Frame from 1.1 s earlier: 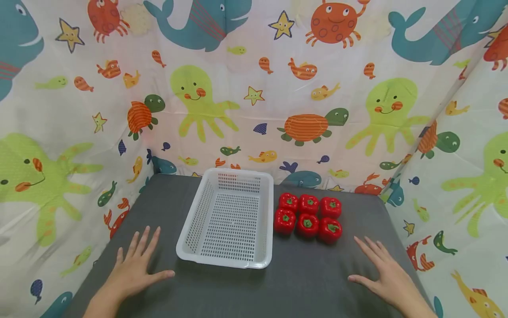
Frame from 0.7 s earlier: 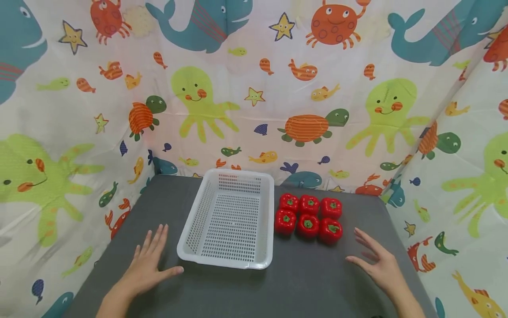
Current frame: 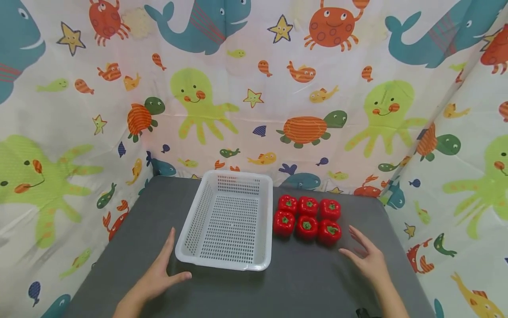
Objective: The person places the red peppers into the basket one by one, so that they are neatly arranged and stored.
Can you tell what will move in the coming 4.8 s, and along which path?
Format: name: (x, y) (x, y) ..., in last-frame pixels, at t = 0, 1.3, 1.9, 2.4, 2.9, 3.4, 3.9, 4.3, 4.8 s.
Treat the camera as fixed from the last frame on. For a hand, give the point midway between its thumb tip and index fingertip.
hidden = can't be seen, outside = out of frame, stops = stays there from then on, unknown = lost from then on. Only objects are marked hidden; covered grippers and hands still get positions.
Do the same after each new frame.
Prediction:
red bell pepper: (329, 232) (329, 232) (329, 233) (332, 235) (337, 231) (336, 224) (327, 214) (314, 212) (298, 205)
right hand: (344, 235) (333, 229) (330, 229) (333, 231) (338, 226) (338, 219) (328, 212) (316, 209) (301, 203)

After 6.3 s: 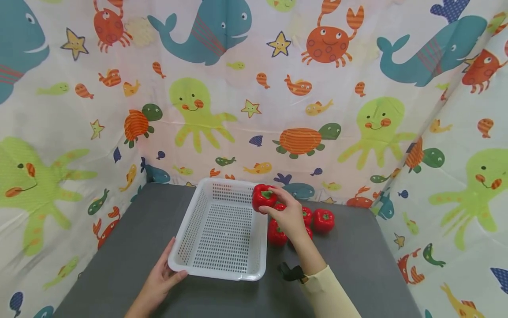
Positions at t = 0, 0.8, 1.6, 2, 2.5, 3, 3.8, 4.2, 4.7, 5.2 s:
red bell pepper: (264, 198) (247, 193) (233, 190) (230, 191) (222, 197) (223, 199) (221, 200) stops
right hand: (267, 195) (249, 190) (235, 188) (233, 189) (224, 196) (225, 198) (223, 201) (221, 199) (226, 193) (229, 189)

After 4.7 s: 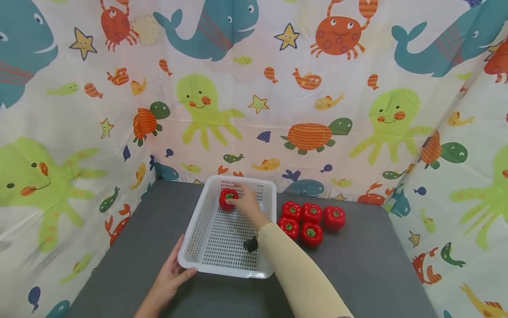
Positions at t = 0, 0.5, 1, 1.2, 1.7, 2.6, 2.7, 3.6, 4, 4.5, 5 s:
right hand: (235, 191) (238, 188) (246, 185) (255, 187) (276, 192) (316, 201) (319, 202) (313, 227) (310, 231) (310, 235) (318, 232)

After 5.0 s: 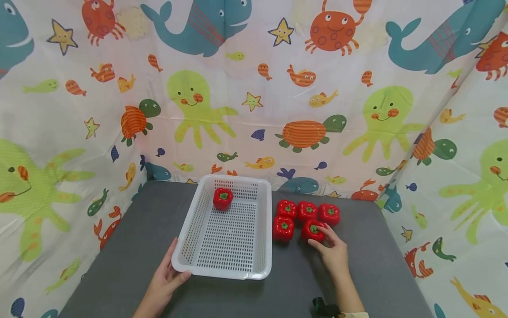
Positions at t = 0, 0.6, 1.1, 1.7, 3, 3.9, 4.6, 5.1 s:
red bell pepper: (314, 231) (309, 216) (294, 201) (272, 193) (245, 195) (243, 202) stops
right hand: (314, 230) (311, 215) (296, 199) (273, 190) (247, 193) (243, 201) (244, 204) (244, 198)

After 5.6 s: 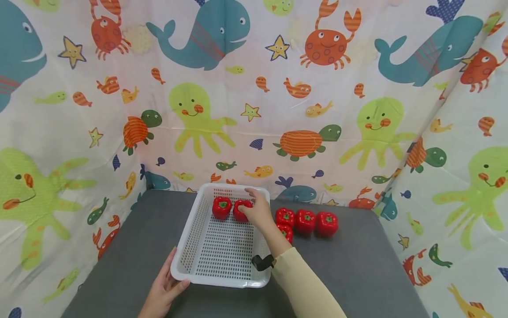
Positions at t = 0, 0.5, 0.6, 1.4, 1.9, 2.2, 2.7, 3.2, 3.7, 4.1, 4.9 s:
red bell pepper: (284, 234) (284, 234) (284, 234) (284, 234) (284, 234) (284, 234) (282, 238) (286, 237) (290, 231) (290, 224) (279, 209)
right hand: (245, 196) (251, 193) (254, 193) (286, 211) (290, 227) (287, 233) (285, 236) (290, 235) (293, 228) (293, 221) (284, 206)

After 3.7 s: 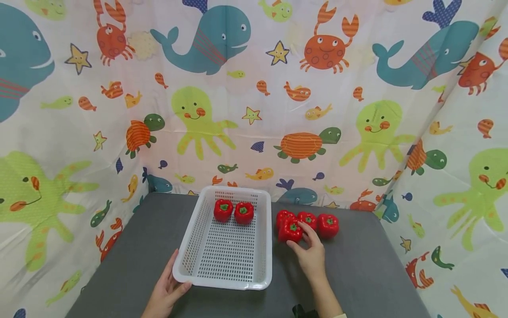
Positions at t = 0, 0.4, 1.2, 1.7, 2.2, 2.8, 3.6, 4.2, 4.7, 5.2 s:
red bell pepper: (291, 231) (291, 224) (281, 209) (270, 202) (250, 201) (235, 204) (224, 213) (219, 221) (219, 225) (219, 225)
right hand: (295, 229) (294, 223) (285, 208) (274, 200) (254, 199) (239, 202) (226, 211) (222, 219) stops

